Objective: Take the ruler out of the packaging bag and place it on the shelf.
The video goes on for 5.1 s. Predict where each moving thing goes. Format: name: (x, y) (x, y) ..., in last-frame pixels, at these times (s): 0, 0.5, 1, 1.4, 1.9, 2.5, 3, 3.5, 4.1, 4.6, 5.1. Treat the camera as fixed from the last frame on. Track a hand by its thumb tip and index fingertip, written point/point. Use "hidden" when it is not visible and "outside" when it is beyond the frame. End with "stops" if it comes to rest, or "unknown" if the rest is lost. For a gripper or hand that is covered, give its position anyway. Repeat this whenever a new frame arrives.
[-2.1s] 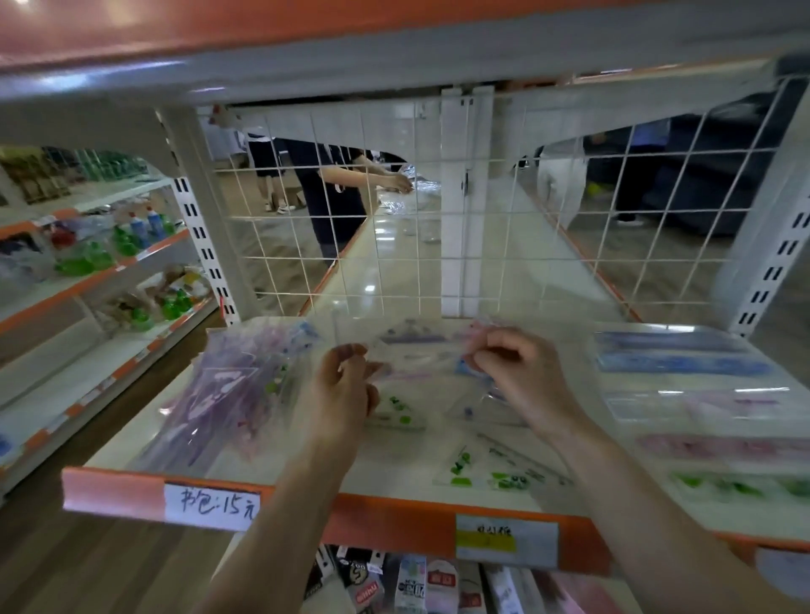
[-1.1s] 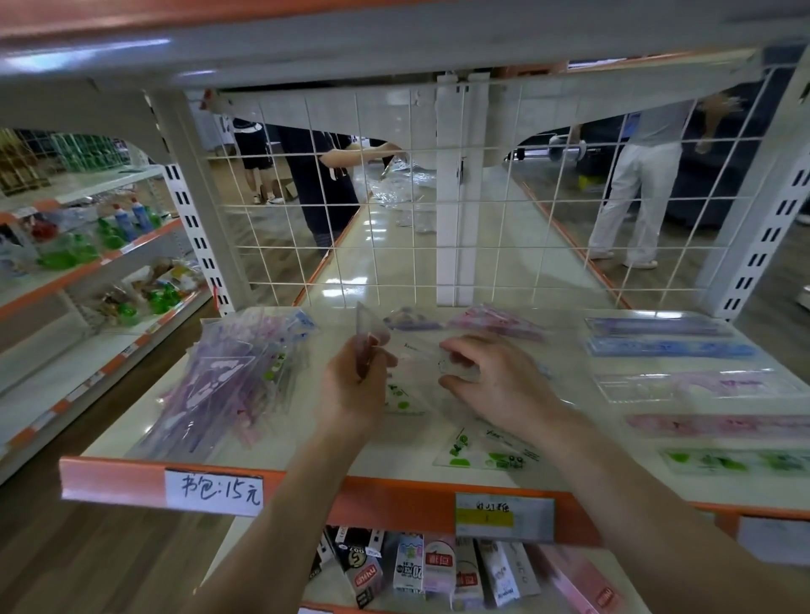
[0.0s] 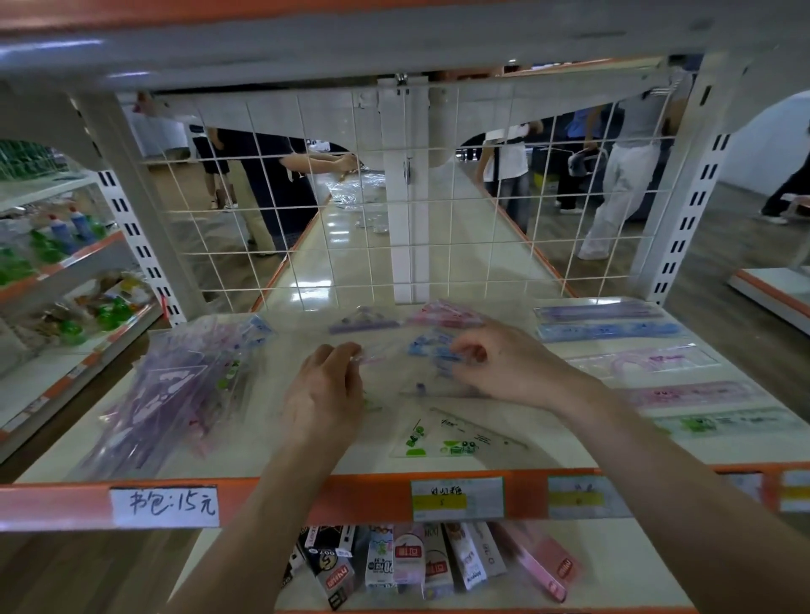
clear set square with purple print: (370, 354) (363, 348) (357, 343) (353, 342) (349, 335) (322, 324) (328, 334) (342, 325) (360, 319) stops
left hand: (350, 359)/(357, 344) (347, 373)/(340, 330) (339, 374)/(333, 327) (335, 370)/(325, 331) (331, 359)/(320, 335) (315, 353)/(333, 358) (298, 345)/(308, 348) (304, 344)/(301, 335) (317, 355)/(311, 344) (314, 353)/(307, 340) (262, 364)/(255, 345)
right hand: (447, 361)/(454, 357) (391, 360)/(383, 329) (388, 347)/(377, 330) (373, 358)/(367, 319) (362, 349)/(351, 310) (342, 321)/(327, 314) (332, 335)/(329, 320) (353, 352)/(355, 320) (357, 331)/(363, 316) (362, 329)/(363, 307) (291, 333)/(282, 317)

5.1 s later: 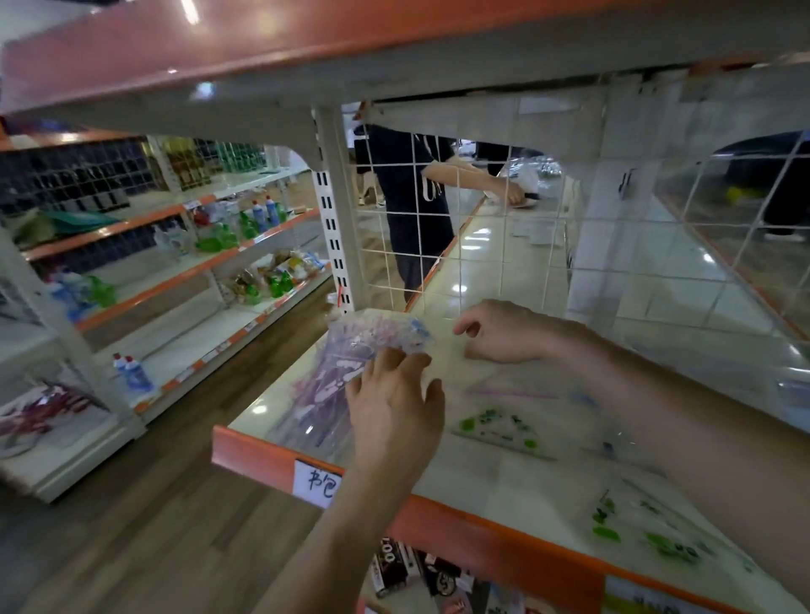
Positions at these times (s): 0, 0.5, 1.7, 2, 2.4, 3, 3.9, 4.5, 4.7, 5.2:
clear set square with pink print: hidden hidden (276, 349) (273, 347) (279, 313) (542, 284) outside (809, 374) (791, 361) (672, 340)
translucent purple straight ruler: hidden hidden hidden (311, 380) (324, 349) (561, 351) outside outside outside outside
left hand: (434, 376)/(428, 355) (289, 385)/(280, 370) (261, 366)/(272, 368) (260, 371)/(271, 370) (269, 335)/(289, 340) (530, 317)/(528, 320) (714, 371)/(741, 379) (699, 366)/(736, 375) (699, 356)/(710, 358) (627, 299)/(651, 323)
right hand: (461, 348)/(450, 328) (332, 383)/(351, 362) (352, 369)/(314, 361) (339, 368)/(326, 371) (347, 326)/(337, 333) (584, 363)/(561, 316) outside outside (774, 333)/(759, 341) (617, 321)/(609, 316)

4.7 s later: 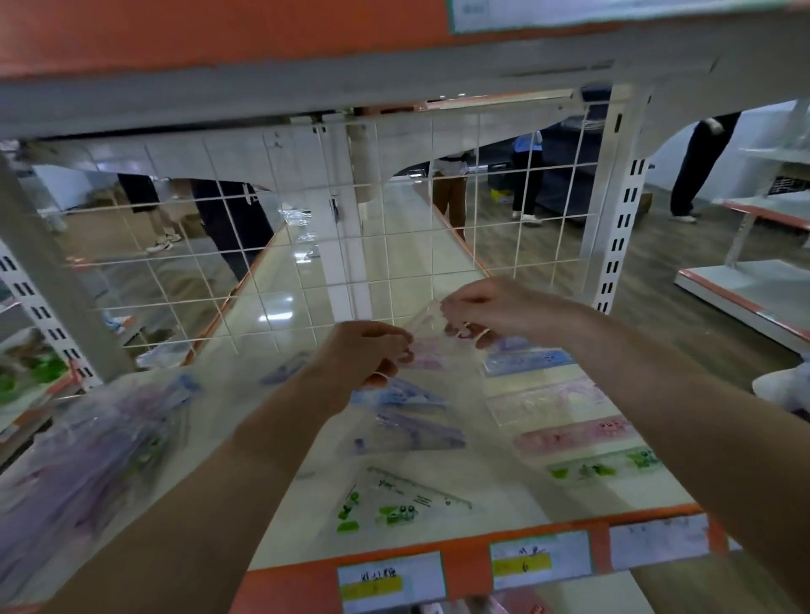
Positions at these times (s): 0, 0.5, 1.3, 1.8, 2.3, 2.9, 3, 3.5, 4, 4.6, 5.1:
clear set square with pink print: (430, 335) (340, 343) (374, 339) (385, 346) (385, 350) (380, 352) (377, 359) stops
translucent purple straight ruler: hidden hidden hidden hidden hidden hidden hidden hidden (25, 502) (20, 486) (0, 474)
left hand: (402, 343)/(412, 342) (328, 313)/(354, 327) (352, 357)/(347, 343) (328, 361)/(321, 343) (309, 364)/(305, 344) (293, 373)/(289, 359) (285, 379)/(282, 356) (40, 472)/(61, 441) outside outside/(4, 504) outside
right hand: (443, 312)/(440, 319) (316, 335)/(321, 330) (399, 339)/(395, 318) (416, 342)/(415, 340) (412, 347)/(424, 350) (401, 339)/(409, 342) (371, 336)/(383, 348) (166, 427)/(177, 432) (90, 482)/(58, 483) (44, 449)/(39, 459) (98, 484)/(57, 480)

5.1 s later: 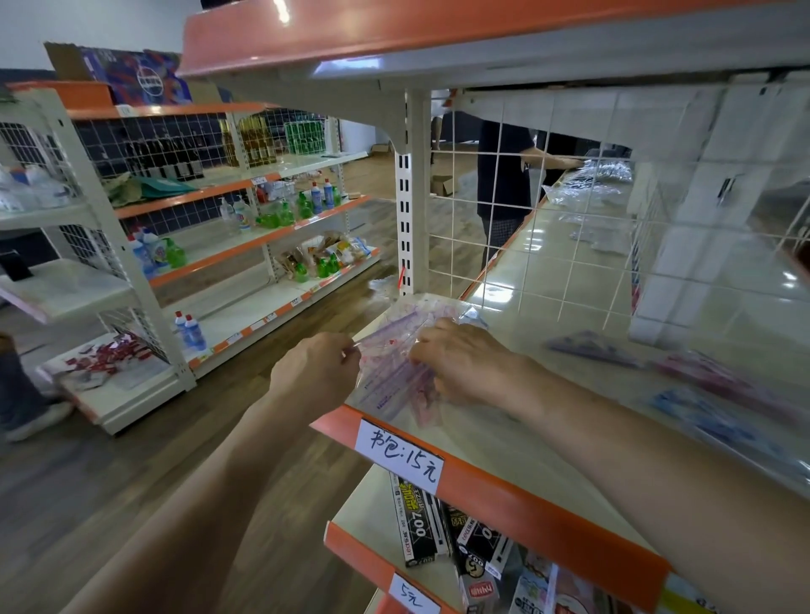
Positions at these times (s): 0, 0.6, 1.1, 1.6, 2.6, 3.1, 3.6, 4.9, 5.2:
translucent purple straight ruler: (386, 332) (389, 324) (375, 315) (476, 283) (779, 324) outside outside outside outside
translucent purple straight ruler: (395, 380) (395, 380) (392, 364) (501, 307) outside outside outside hidden hidden
left hand: (353, 343)/(357, 354) (353, 335)/(358, 342) (347, 328)/(352, 336) (467, 300)/(472, 325) (775, 371)/(789, 380) outside outside outside outside
right hand: (434, 369)/(408, 352) (420, 373)/(419, 357) (447, 385)/(434, 367) (510, 327)/(504, 333) (794, 365)/(792, 370) outside outside outside outside

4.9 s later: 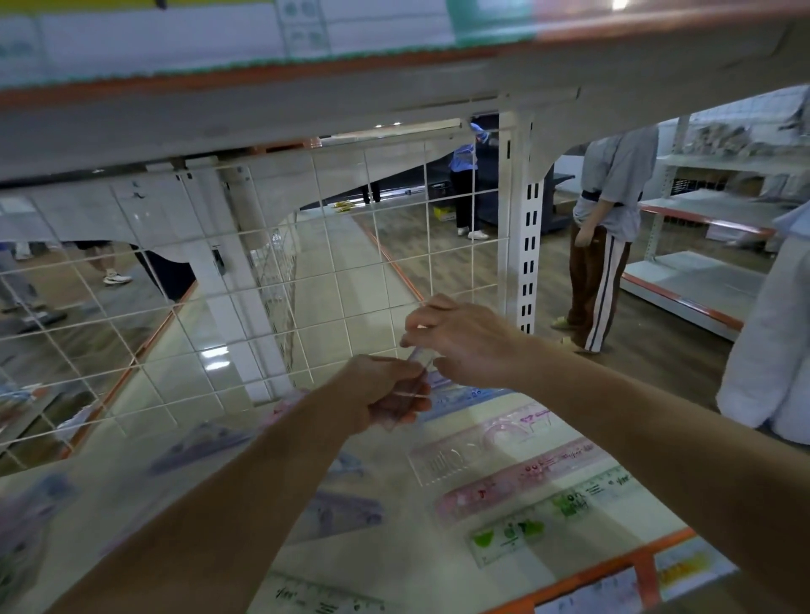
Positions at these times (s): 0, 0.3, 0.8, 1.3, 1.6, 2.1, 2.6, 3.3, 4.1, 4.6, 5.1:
translucent purple straight ruler: (411, 376) (435, 364) (444, 369) (446, 373) (453, 375) (467, 380) stops
left hand: (422, 372)/(427, 380) (423, 369)/(423, 371) (407, 369)/(398, 358) (398, 373)/(388, 362) (378, 381)/(371, 370) (155, 468)/(161, 434) outside outside outside outside outside
right hand: (431, 353)/(389, 329) (445, 349)/(414, 335) (476, 347)/(455, 339) (472, 353)/(451, 340) (422, 361)/(406, 350) (232, 436)/(233, 424) (35, 573)/(48, 560) outside outside outside outside

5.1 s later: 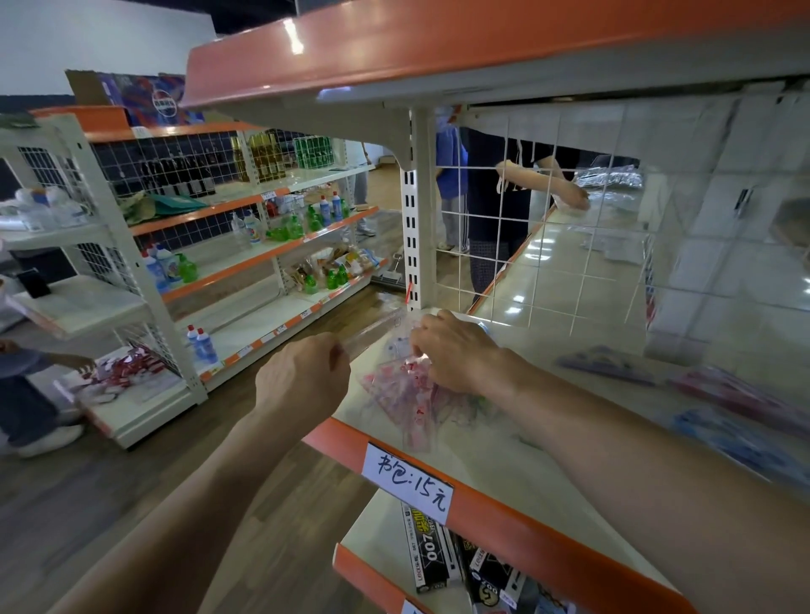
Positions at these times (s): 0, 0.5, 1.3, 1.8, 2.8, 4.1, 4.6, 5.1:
translucent purple straight ruler: (376, 329) (445, 309) (677, 311) outside outside outside outside outside
pink patterned straight ruler: (419, 386) (451, 347) (706, 394) outside outside outside stops
left hand: (339, 340)/(341, 352) (421, 315)/(423, 330) (637, 356)/(634, 365) (776, 393)/(765, 404) outside outside outside outside
right hand: (431, 350)/(414, 344) (480, 312)/(473, 316) (710, 384)/(707, 398) outside outside outside outside outside

